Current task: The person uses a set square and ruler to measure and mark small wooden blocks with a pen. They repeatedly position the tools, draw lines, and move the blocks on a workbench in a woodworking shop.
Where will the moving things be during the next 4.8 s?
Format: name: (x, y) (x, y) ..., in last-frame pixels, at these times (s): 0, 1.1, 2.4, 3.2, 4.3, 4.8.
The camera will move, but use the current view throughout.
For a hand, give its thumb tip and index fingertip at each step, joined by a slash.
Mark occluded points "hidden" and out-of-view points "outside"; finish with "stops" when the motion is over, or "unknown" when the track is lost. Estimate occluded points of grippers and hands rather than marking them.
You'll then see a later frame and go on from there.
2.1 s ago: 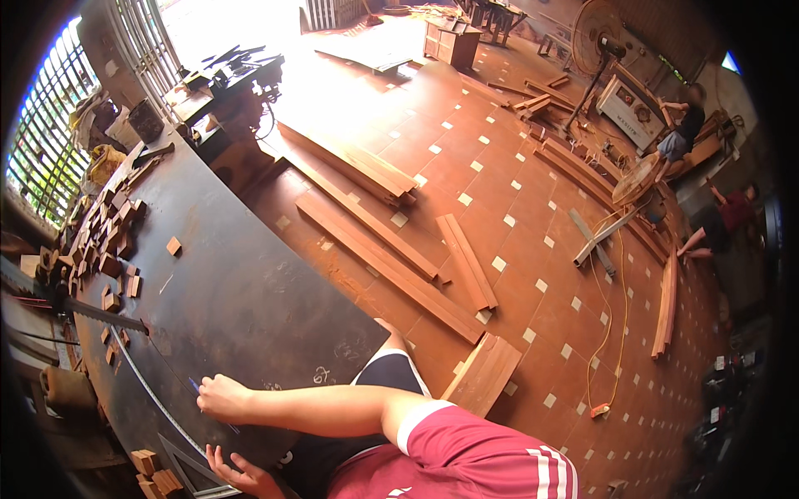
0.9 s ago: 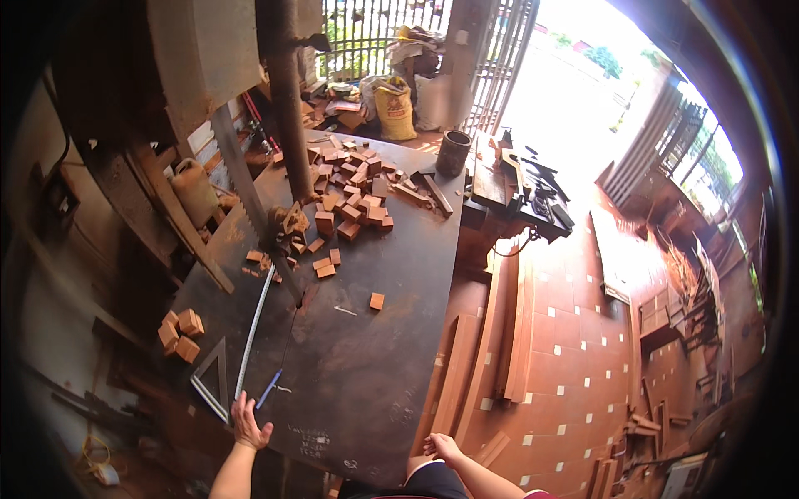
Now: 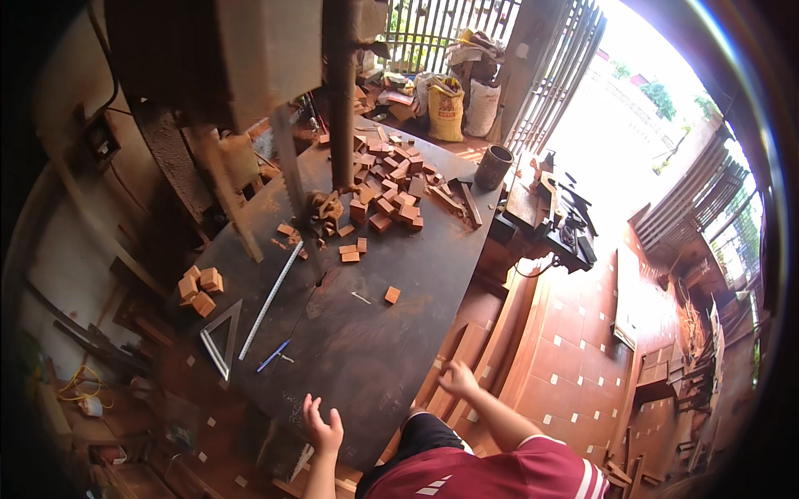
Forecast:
square wooden block: hidden hidden hidden (383, 265) (381, 274) (377, 295)
small wooden block: (392, 294) (392, 294) (392, 294) (419, 293) (424, 326) (424, 326)
left hand: (334, 411)/(318, 399) (365, 395)/(357, 389) (389, 234)/(372, 220) (427, 257)/(392, 235) (421, 267)/(402, 246) (413, 284)/(406, 267)
right hand: (438, 378)/(444, 369) (380, 205)/(388, 185) (386, 206)/(390, 191) (392, 175)/(399, 157) (381, 195)/(390, 185) (385, 233)/(393, 218)

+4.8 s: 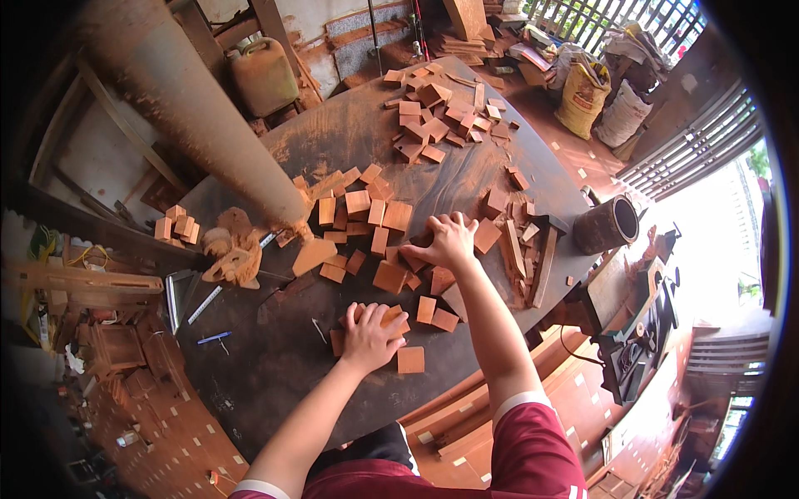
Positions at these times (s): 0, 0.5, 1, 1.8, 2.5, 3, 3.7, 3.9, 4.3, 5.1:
square wooden block: (340, 342) (308, 365) (278, 388) (270, 403) stops
large reddish wooden block: (457, 299) (457, 299) (457, 299) (447, 288) (390, 316) (396, 320) (396, 320) hidden hidden hidden
thick wooden block: (397, 216) (397, 216) (397, 216) (397, 216) (397, 216) (406, 209) (402, 252) (402, 252) (391, 268) hidden
left hand: (402, 340)/(405, 314) (365, 364)/(370, 343) (332, 390)/(333, 370) (383, 349)/(369, 312) (352, 350)/(345, 323) (424, 426)/(438, 400) (367, 421)/(381, 405) (356, 420)/(365, 403) (324, 421)/(310, 399) (254, 442)/(239, 425)
right hand: (405, 251)/(432, 229) (378, 291)/(411, 271) (328, 341)/(360, 315) (436, 292)/(455, 264) (378, 322)/(402, 289) (343, 220)/(357, 181) (333, 311)/(338, 279) (338, 296)/(348, 263) (383, 278)/(388, 251) (430, 311)/(440, 297)

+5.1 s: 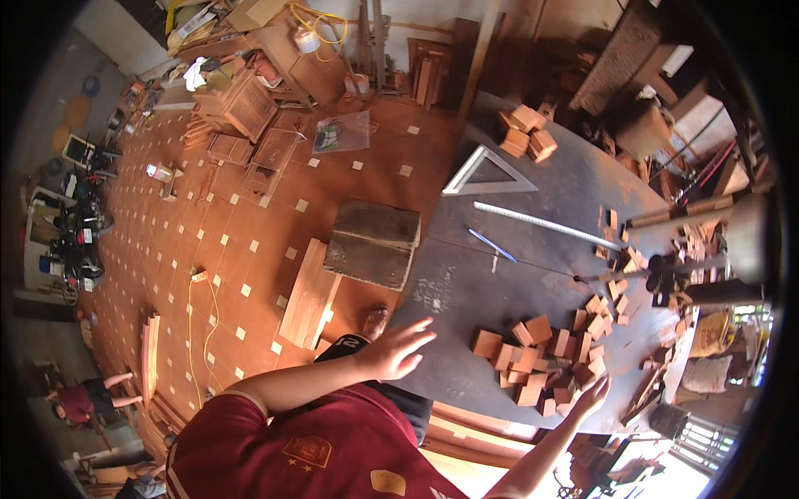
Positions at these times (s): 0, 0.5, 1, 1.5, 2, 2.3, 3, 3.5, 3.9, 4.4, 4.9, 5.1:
square wooden block: (487, 344) (487, 344) (487, 344) (487, 344) (487, 344) (487, 344) (487, 344) (487, 314) (493, 275) (486, 271) stops
left hand: (417, 355)/(430, 332) (291, 319)/(282, 311) (368, 277)/(362, 264) (337, 264)/(333, 256) (423, 198)/(427, 192) (475, 176)/(483, 171) (489, 148)/(497, 139) (488, 151)/(492, 146) (490, 152)/(491, 147) (489, 151)/(490, 147) (485, 153)/(487, 149) (482, 187)/(486, 182)
right hand: (599, 374)/(604, 370) (496, 405)/(509, 407) (443, 439)/(445, 443) (353, 387)/(348, 381) (369, 367)/(363, 359) (379, 400)/(378, 404) (469, 331)/(473, 367) (476, 307)/(495, 333) (474, 279)/(504, 286) (466, 275)/(498, 281) (473, 276)/(496, 288) (468, 272)/(496, 281)

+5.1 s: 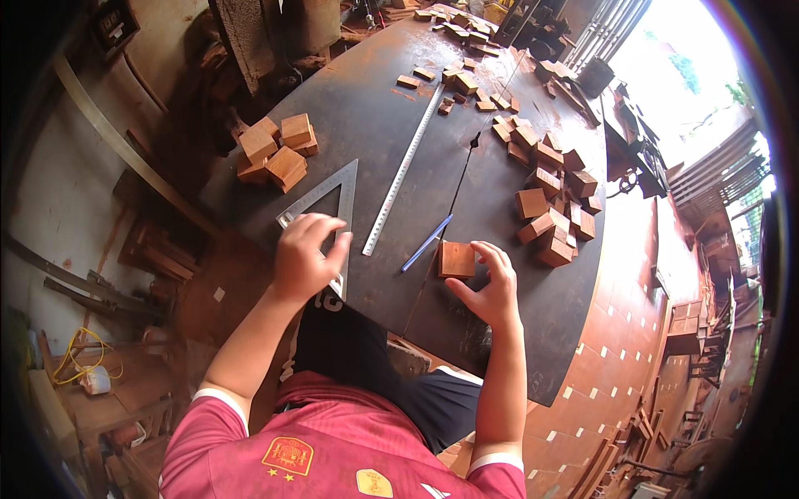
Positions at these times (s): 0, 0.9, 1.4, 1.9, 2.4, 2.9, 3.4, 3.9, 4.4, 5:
blue ballpoint pen: (427, 242) (427, 242) (427, 242) (427, 242) (427, 242) (427, 242) (428, 241) (457, 228) (511, 228) (479, 256)
long steel ruler: (402, 167) (401, 168) (390, 170) (389, 159) (417, 166) (413, 160) (414, 172) (439, 176) (442, 181) (443, 186)
square wooden block: (457, 259) (442, 267) (466, 256) (440, 275) (432, 279) stops
left hand: (343, 233)/(339, 224) (369, 245)/(368, 233) (361, 278)/(361, 263) (369, 274)/(369, 260) (396, 277)/(397, 263) (379, 276)/(382, 261) (386, 289)/(388, 273) (403, 279)/(408, 267) (407, 283)/(412, 268) (405, 285)/(411, 269)
right hand: (453, 276)/(474, 242) (455, 288)/(461, 247) (486, 264)/(480, 242) (436, 298)/(452, 255) (431, 302)/(445, 266) (453, 269)/(459, 250) (458, 239)/(454, 236) (469, 249)/(469, 242) (494, 246)/(493, 241) (459, 264)/(454, 262)

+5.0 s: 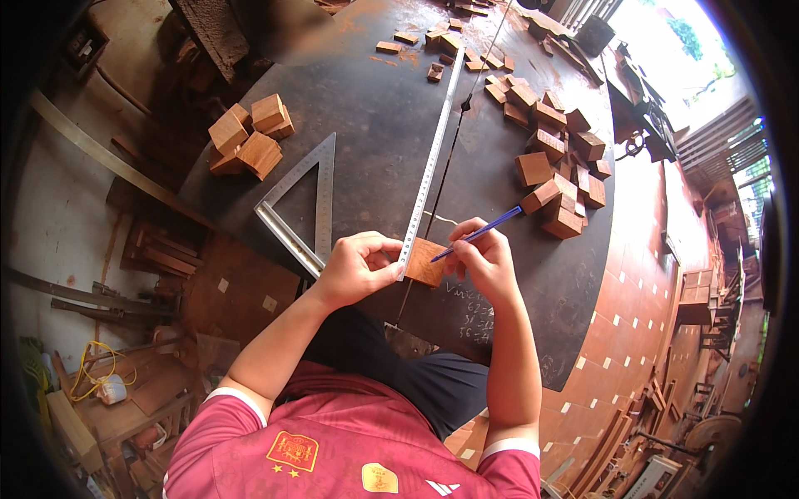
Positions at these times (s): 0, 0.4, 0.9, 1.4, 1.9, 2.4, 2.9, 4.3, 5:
blue ballpoint pen: (477, 233) (469, 253) (459, 259) (457, 264) (465, 256) (463, 256) (492, 243) (418, 240) (454, 246)
long steel ruler: (434, 156) (433, 156) (433, 157) (434, 156) (434, 157) (436, 157) (434, 147) (380, 122) (380, 122)
metal triangular set square: (303, 205) (303, 205) (303, 205) (303, 205) (303, 205) (303, 205) (303, 205) (303, 205) (362, 235)
square wooden block: (426, 262) (426, 262) (426, 262) (426, 262) (426, 262) (426, 262) (426, 262) (403, 250) (422, 242)
left hand: (399, 268)/(404, 250) (399, 267)/(405, 249) (402, 266)/(405, 249) (400, 267)/(403, 251) (401, 267)/(404, 251) (401, 269)/(406, 252) (394, 248)/(397, 235) (237, 179)/(245, 176) (307, 219)/(319, 222)
right hand: (455, 242)/(451, 241) (436, 258)/(437, 252) (428, 263)/(430, 259) (425, 264)/(428, 261) (432, 257)/(434, 254) (432, 253)/(434, 251) (458, 233)/(457, 227) (399, 266)/(406, 228) (425, 265)/(436, 222)

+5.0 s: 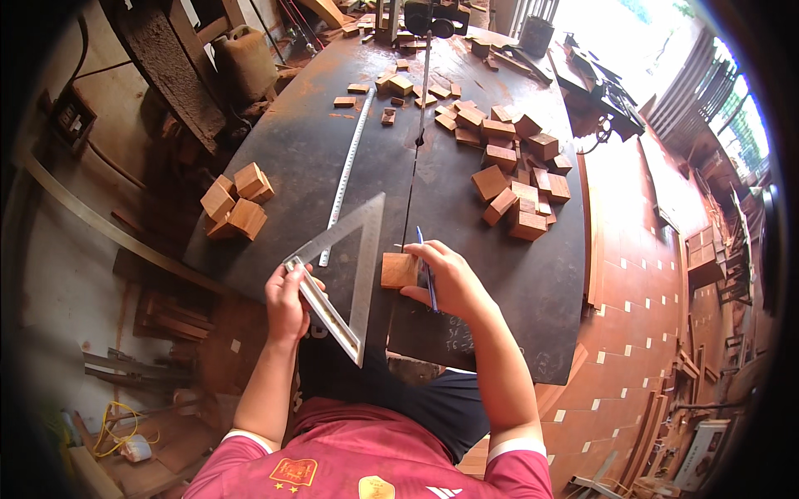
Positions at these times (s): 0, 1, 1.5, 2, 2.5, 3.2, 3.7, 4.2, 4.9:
blue ballpoint pen: (427, 268) (446, 270) (441, 273) (439, 272) (437, 271) (437, 273) (441, 286) (460, 264) (453, 269)
metal triangular set square: (343, 272) (364, 280) (364, 284) (364, 282) (364, 282) (364, 283) (364, 283) (372, 285) (375, 287)
left hand: (297, 266)/(307, 267) (321, 277)/(327, 276) (321, 277)/(328, 283) (321, 278)/(328, 285) (321, 279)/(328, 284) (323, 278)/(329, 283) (323, 279)/(329, 283) (331, 279)/(337, 285) (333, 281)/(340, 287)
right hand: (406, 290)/(409, 250) (420, 262)/(419, 258) (418, 266)/(418, 262) (415, 264)/(418, 263) (414, 262)/(417, 263) (413, 263)/(417, 264) (417, 289)/(418, 290) (435, 260)/(437, 262) (429, 263)/(431, 265)

